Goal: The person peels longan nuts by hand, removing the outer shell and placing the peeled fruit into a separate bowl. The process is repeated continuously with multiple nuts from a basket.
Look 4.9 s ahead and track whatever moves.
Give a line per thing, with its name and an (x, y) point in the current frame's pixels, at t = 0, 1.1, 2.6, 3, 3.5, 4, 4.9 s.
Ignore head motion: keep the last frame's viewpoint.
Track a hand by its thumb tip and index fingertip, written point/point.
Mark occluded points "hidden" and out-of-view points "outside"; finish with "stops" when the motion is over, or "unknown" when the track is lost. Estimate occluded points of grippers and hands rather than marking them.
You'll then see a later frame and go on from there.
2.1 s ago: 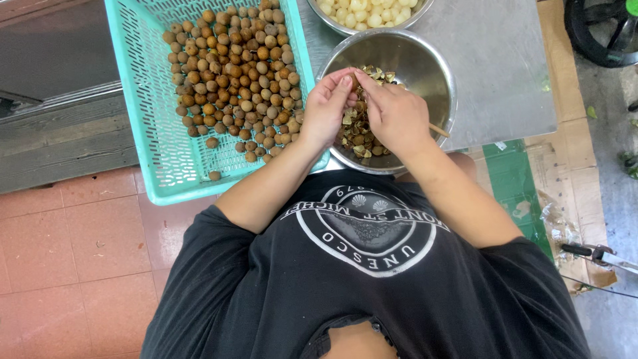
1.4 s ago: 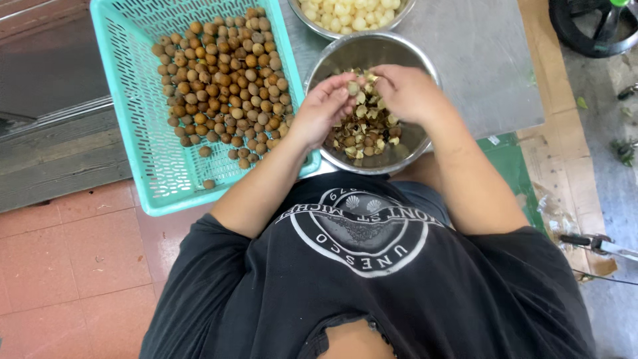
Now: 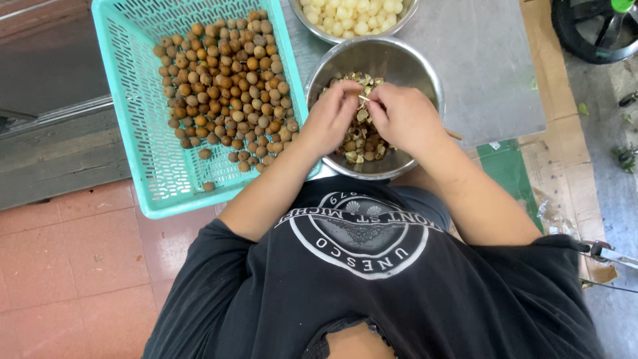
thin wooden-handled pitting tool: (451, 134) hidden (376, 84) (386, 92) (390, 106) (382, 93) (373, 92)
left hand: (351, 98)/(355, 90) (345, 97)/(355, 121) (354, 103)/(364, 82) (356, 98)/(359, 79) (353, 100)/(358, 84) (350, 98)/(356, 83) (357, 104)/(362, 93)
right hand: (369, 103)/(371, 100) (363, 110)/(360, 124) (369, 88)/(375, 83) (375, 97)/(371, 86) (365, 105)/(365, 98) (368, 112)/(377, 104) (377, 95)/(371, 81)

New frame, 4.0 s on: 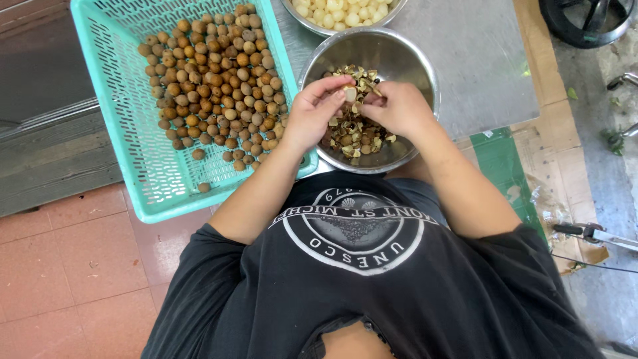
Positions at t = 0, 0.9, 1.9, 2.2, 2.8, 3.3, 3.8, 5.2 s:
thin wooden-handled pitting tool: (376, 91) (367, 90) (383, 96) (379, 89) (368, 103) (380, 93) (368, 106) hidden
longan fruit: (349, 94) (360, 103) (348, 90) (354, 96) (351, 103) (359, 104) (352, 107) hidden
left hand: (344, 96)/(350, 81) (351, 103)/(356, 92) (341, 93)/(348, 76) (347, 98)/(355, 83) (355, 105)/(362, 90) (354, 105)/(344, 69) (357, 111)/(350, 72) (264, 123)/(261, 74)
right hand: (362, 110)/(370, 102) (370, 93)/(364, 79) (371, 109)/(374, 99) (363, 99)/(362, 92) (358, 107)/(365, 100) (371, 100)/(368, 84) (363, 111)/(363, 102) (399, 126)/(389, 118)

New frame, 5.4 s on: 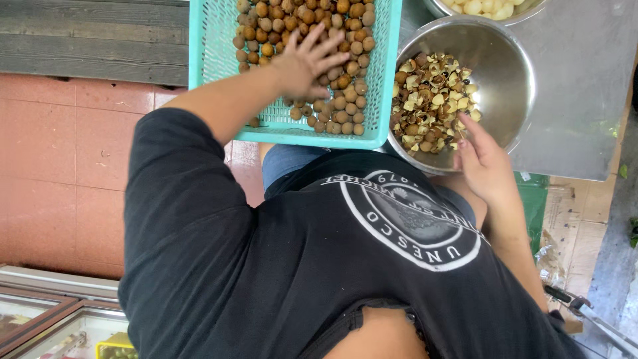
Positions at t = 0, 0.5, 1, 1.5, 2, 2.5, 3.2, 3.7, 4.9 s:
thin wooden-handled pitting tool: hidden hidden (437, 137) (591, 175) (590, 176) (538, 164) (478, 92) (480, 86) (531, 174)
longan fruit: hidden hidden (386, 59) (486, 62) (475, 87) (463, 84) (464, 77) (464, 80) (452, 89)
left hand: (328, 97)/(349, 51) (362, 72)/(338, 62) (380, 62)/(395, 49) (474, 57)/(493, 47) (464, 79)/(478, 77) (454, 83)/(460, 84) (453, 79)/(467, 59) (455, 88)/(467, 70) (455, 70)/(456, 87)
right hand: (461, 143)/(459, 121) (447, 138)/(445, 127) (441, 141)/(436, 131) (509, 102)/(524, 58) (492, 111)/(496, 77) (478, 101)/(479, 78) (478, 103)/(477, 94) (480, 98)/(486, 92) (466, 105)/(475, 109)

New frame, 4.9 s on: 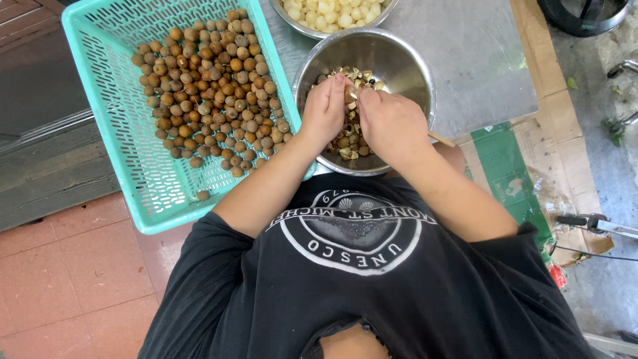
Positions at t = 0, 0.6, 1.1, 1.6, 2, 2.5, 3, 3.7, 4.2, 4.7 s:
thin wooden-handled pitting tool: (439, 138) (451, 129) (400, 115) (359, 103) (357, 99) (379, 74) (366, 75) (433, 123) (424, 111) (431, 105)
longan fruit: (350, 93) (355, 99) (351, 112) (345, 98) (345, 95) (357, 85) (358, 84) hidden hidden (360, 83)
left hand: (342, 78)/(353, 89) (353, 94)/(355, 91) (346, 88)/(348, 114) (344, 77)/(353, 110) (344, 76)/(353, 103) (350, 88)/(355, 75) (350, 89)/(354, 74) (345, 77)/(345, 66) (344, 78)/(341, 77) (345, 75)/(346, 64)
right hand: (359, 104)/(367, 104) (367, 106)/(372, 101) (362, 110)/(360, 117) (366, 103)/(361, 112) (365, 99)/(358, 108) (369, 85)/(368, 82) (369, 78)/(367, 73) (361, 93)/(346, 62) (362, 90)/(342, 77) (377, 85)/(358, 77)

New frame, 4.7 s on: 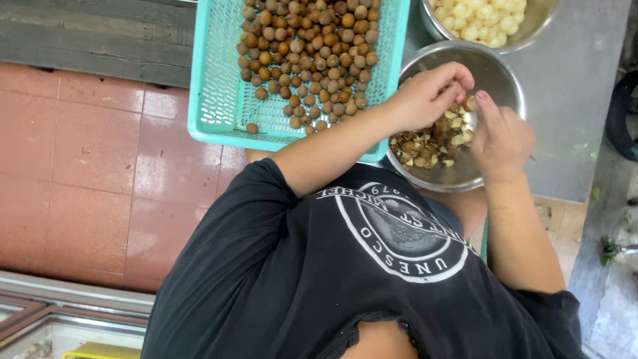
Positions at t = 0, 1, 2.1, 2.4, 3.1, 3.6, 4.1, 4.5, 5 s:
thin wooden-handled pitting tool: (531, 158) hidden hidden hidden (447, 102) (553, 184) (514, 181) (487, 147) (457, 109)
longan fruit: hidden hidden hidden hidden (425, 72) (453, 96) (445, 101) (444, 114) (445, 96)
left hand: (462, 88)/(470, 78) (413, 71)/(427, 60) (338, 83)/(347, 64) (351, 97)/(352, 79) (421, 80)/(441, 56) (444, 97)/(456, 90) (438, 98)/(438, 106) (438, 117)/(454, 112) (437, 94)/(452, 83)
right hand: (485, 112)/(477, 96) (527, 17)/(530, 16) (466, 119)/(454, 107) (443, 125)/(434, 112) (455, 130)/(454, 104) (468, 126)/(469, 90) (455, 122)/(457, 98) (476, 113)/(478, 95) (463, 122)/(459, 113)

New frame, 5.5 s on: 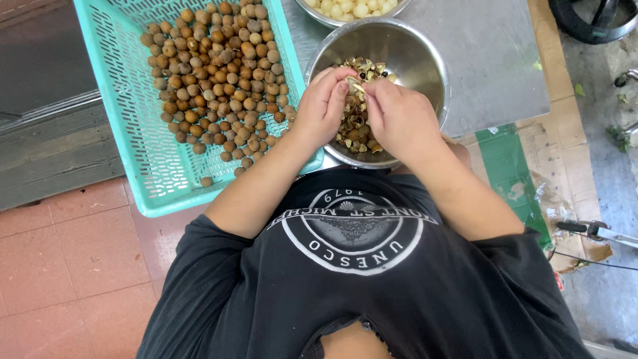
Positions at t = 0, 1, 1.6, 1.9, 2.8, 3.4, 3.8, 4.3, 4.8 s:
thin wooden-handled pitting tool: (359, 88) (459, 124) (360, 96) hidden hidden (381, 87) (377, 92) (379, 78) (433, 132)
longan fruit: (351, 85) (353, 100) (349, 99) (342, 87) (358, 83) (361, 93) (359, 98) (361, 93) (350, 73)
left hand: (346, 85)/(354, 77) (350, 76)/(355, 107) (342, 81)/(350, 116) (340, 75)/(341, 108) (352, 95)/(361, 66) (355, 97)/(356, 87) (355, 99)/(355, 93) (349, 95)/(352, 88) (339, 81)/(336, 74)
right hand: (367, 98)/(370, 91) (368, 108)/(375, 108) (361, 106)/(359, 119) (374, 97)/(369, 109) (365, 78)/(367, 73) (368, 91)/(370, 81) (371, 99)/(372, 89) (372, 89)/(373, 87) (368, 96)/(362, 62)

